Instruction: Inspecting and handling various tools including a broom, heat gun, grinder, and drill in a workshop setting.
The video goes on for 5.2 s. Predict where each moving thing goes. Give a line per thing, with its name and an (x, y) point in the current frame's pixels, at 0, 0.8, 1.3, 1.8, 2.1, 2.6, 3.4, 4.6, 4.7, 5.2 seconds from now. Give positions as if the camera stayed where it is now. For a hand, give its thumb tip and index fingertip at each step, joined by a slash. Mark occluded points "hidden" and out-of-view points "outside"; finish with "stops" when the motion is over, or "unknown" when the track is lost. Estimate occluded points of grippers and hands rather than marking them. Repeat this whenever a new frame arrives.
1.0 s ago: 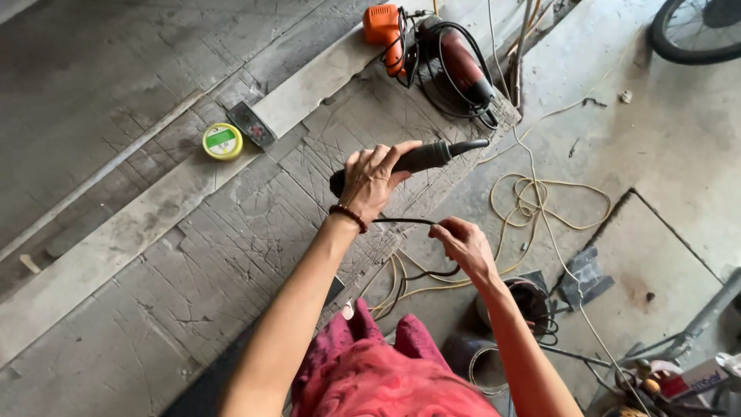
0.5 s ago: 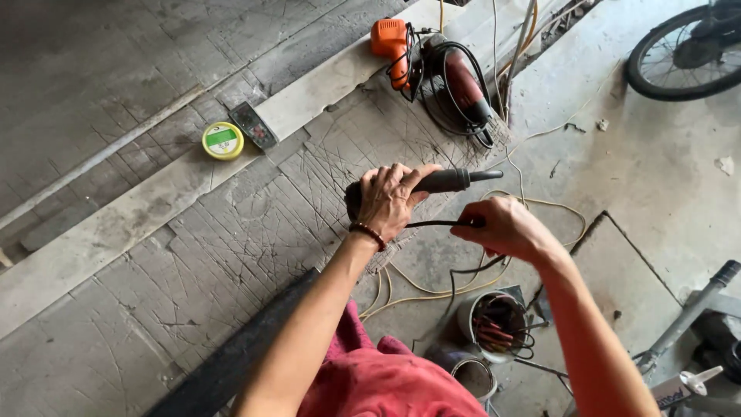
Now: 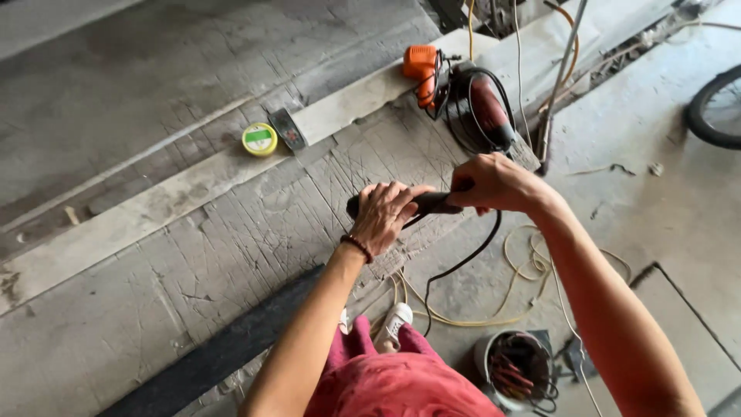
grey electric drill with black cord: (417, 205) (404, 222) (387, 217) (354, 188) (349, 189) (345, 184) (375, 186) (409, 229) (403, 228) (394, 222)
left hand: (417, 210)/(428, 187) (407, 231)/(405, 207) (392, 223)/(373, 196) (370, 167)/(330, 153) (359, 152)/(333, 138) (351, 137)/(326, 132) (397, 177)/(374, 158) (430, 249)/(410, 205) (428, 246)/(401, 194) (408, 233)/(396, 194)
right hand: (449, 199)/(462, 202) (508, 242)/(516, 246) (464, 140)/(459, 146) (411, 182)/(413, 181) (415, 196)/(419, 195) (410, 221)/(407, 221) (426, 247)/(434, 257) (444, 192)/(446, 197) (435, 191)/(442, 197) (419, 198)/(416, 200)

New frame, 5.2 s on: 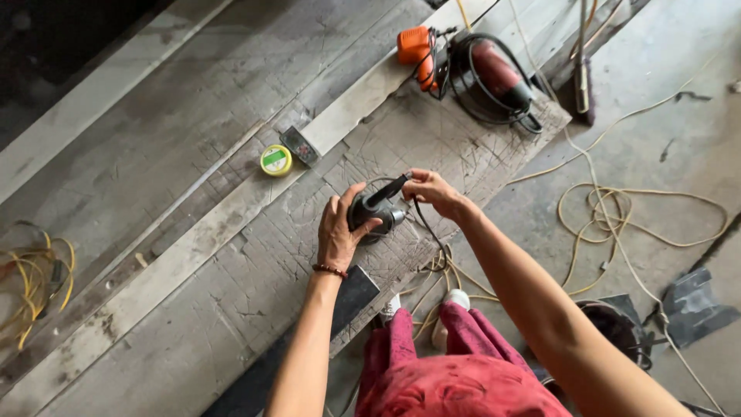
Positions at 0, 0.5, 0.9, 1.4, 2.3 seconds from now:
grey electric drill with black cord: (373, 212) (348, 202) (366, 213) (365, 204) (362, 184)
left hand: (380, 218)/(358, 184) (340, 176)/(313, 161) (373, 185)/(346, 167) (360, 171)/(326, 157) (370, 170)/(342, 145)
right hand: (399, 185)/(399, 187) (459, 225)/(459, 223) (450, 215)/(454, 217) (433, 225)/(433, 226) (442, 221)/(439, 219)

